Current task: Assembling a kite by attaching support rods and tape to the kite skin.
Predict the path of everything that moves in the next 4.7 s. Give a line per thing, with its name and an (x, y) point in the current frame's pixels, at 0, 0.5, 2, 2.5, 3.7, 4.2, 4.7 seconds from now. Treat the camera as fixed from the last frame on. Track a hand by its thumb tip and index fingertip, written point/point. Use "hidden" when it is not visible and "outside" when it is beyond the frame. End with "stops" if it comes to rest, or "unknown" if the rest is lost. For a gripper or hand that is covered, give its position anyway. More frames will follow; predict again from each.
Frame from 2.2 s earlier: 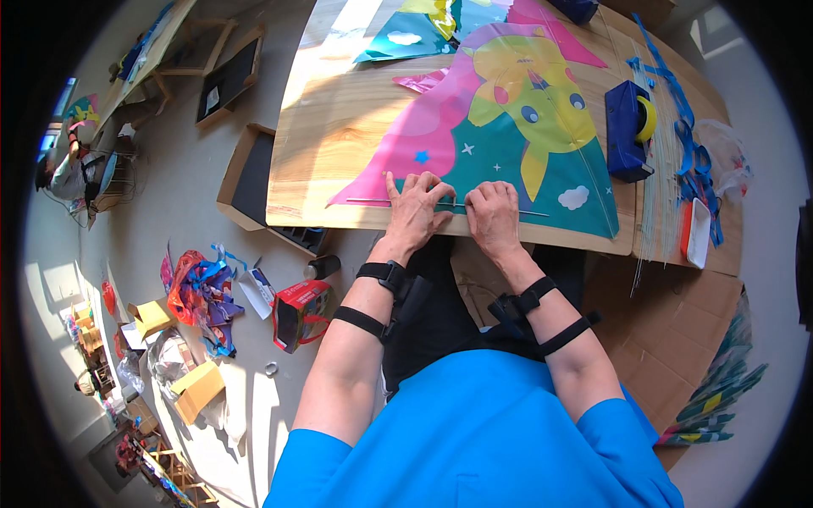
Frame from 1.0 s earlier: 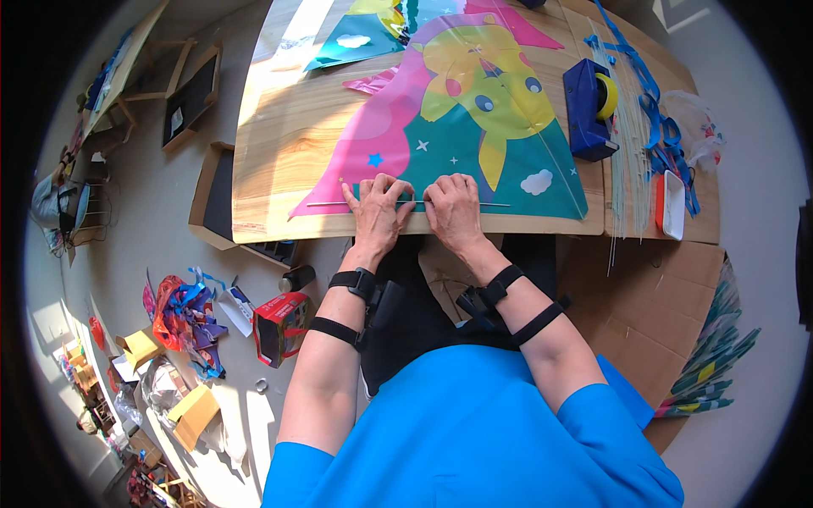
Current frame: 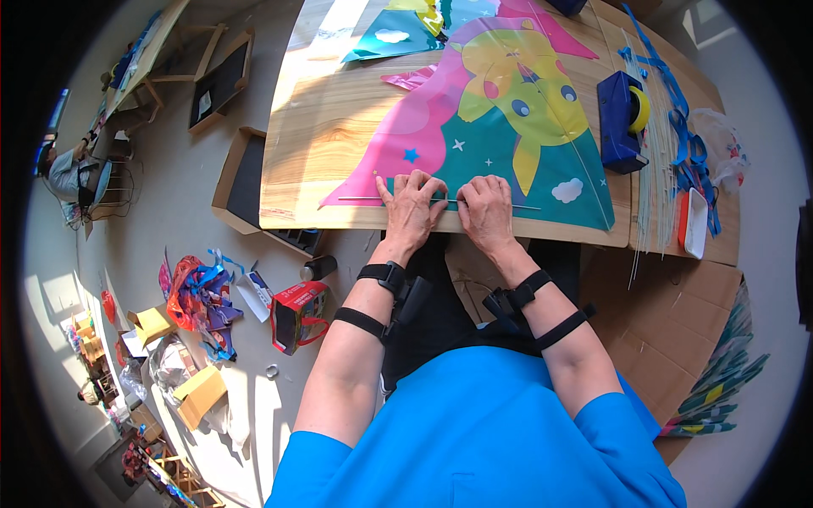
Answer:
thin white rod with connector: hidden hidden hidden hidden (661, 174) (611, 242) (606, 251)
left hand: (442, 205)/(444, 192) (440, 204)/(442, 191) (427, 211)/(423, 179) (426, 295)/(427, 288) (443, 289)/(441, 284) (577, 314)/(575, 300) (589, 311)/(588, 306)
right hand: (462, 201)/(464, 198) (461, 201)/(461, 197) (492, 209)/(500, 205) (640, 224)/(641, 224) (666, 213)/(659, 214) (578, 335)/(573, 331) (578, 336)/(574, 333)

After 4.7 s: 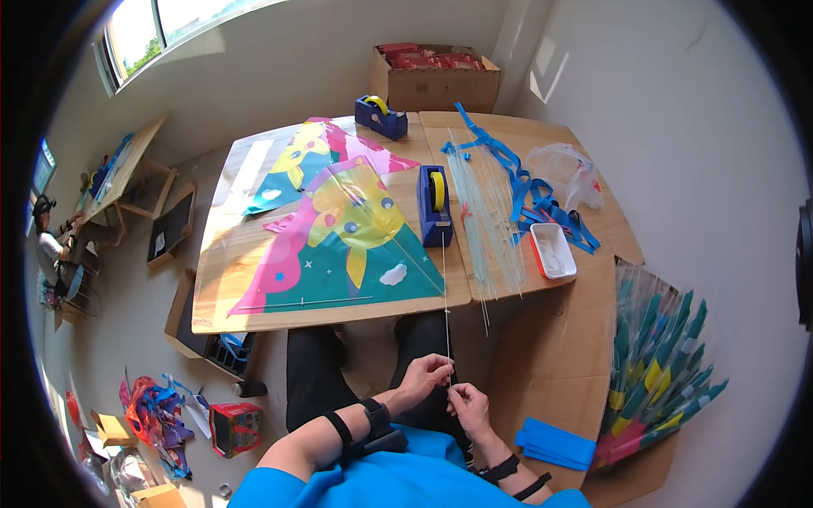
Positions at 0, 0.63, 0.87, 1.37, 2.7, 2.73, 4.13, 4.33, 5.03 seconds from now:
thin white rod with connector: (447, 311) (445, 310) (445, 312) (448, 315) (443, 295) (439, 296) (447, 286) (443, 286) (384, 188)
strip of clear tape: hidden hidden hidden (443, 228) (449, 214) (444, 214) (457, 313) (452, 314) (450, 314)
left hand: (450, 366)/(452, 363) (449, 362)/(450, 360) (452, 364)/(453, 362) (455, 366)/(457, 364) (445, 347)/(447, 346) (443, 348)/(445, 346) (455, 334)/(456, 335) (449, 337)/(449, 338) (417, 215)/(411, 220)
right hand: (450, 391)/(447, 391) (472, 249)/(470, 250) (447, 216)/(449, 224) (448, 223)/(450, 225) (456, 224)/(466, 219) (452, 220)/(459, 216) (461, 387)/(461, 385) (460, 387)/(461, 384) (461, 398)/(460, 397)

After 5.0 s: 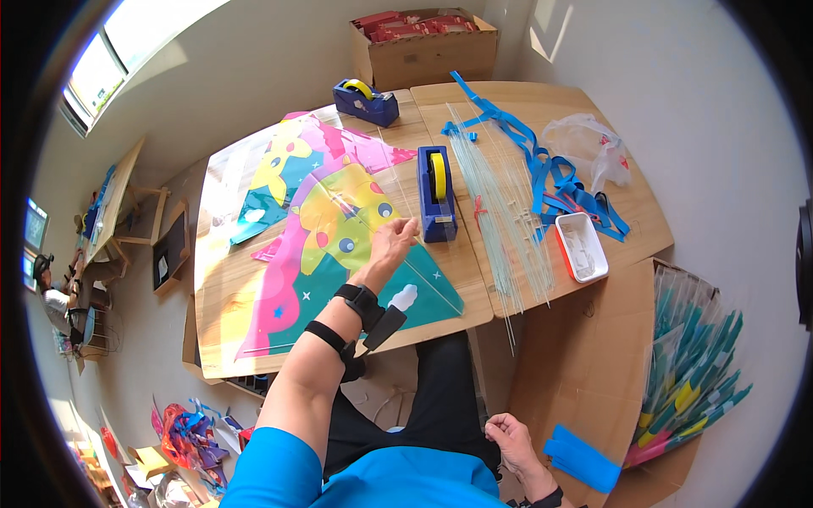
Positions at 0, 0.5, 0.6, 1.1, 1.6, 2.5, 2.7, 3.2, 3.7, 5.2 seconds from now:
thin white rod with connector: (379, 194) (399, 214) (400, 214) (390, 212) (260, 333) (283, 405) (290, 399) (255, 352) (256, 333) (270, 332)
strip of clear tape: (470, 333) (461, 335) (462, 335) (465, 336) (367, 395) (373, 418) (365, 408) (326, 378) (315, 353) (317, 348)
left hand: (421, 225)/(416, 227) (448, 227)/(447, 234) (447, 228)/(447, 236) (445, 228)/(440, 233) (272, 362)/(267, 356) (288, 418)/(287, 417) (273, 417)/(273, 414) (237, 391)/(240, 387) (239, 360)/(238, 360) (237, 358)/(239, 359)
right hand: (486, 425)/(485, 423) (473, 428)/(474, 425) (473, 428)/(473, 425) (486, 425)/(487, 423) (482, 413)/(483, 402) (481, 404)/(482, 403) (467, 389)/(469, 387) (437, 350)/(441, 336) (427, 323)/(433, 313) (404, 321)/(413, 310)

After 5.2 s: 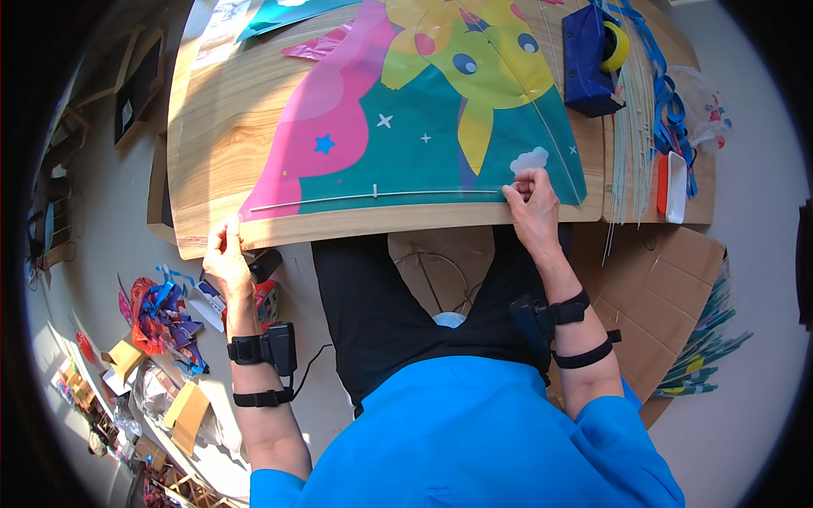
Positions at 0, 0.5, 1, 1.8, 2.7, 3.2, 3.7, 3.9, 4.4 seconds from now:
left hand: (231, 220)/(233, 220) (245, 220)/(242, 219) (248, 213)/(245, 213) (241, 216)/(241, 216) (252, 212)/(247, 214) (241, 215)/(240, 215) (242, 214)/(241, 213) stops
right hand: (506, 188)/(519, 178) (518, 187)/(528, 180) (519, 187)/(530, 180) (512, 187)/(525, 178) (519, 187)/(530, 180) (509, 188)/(524, 179) (508, 188)/(523, 180) (509, 190)/(524, 180) (509, 193)/(505, 187)

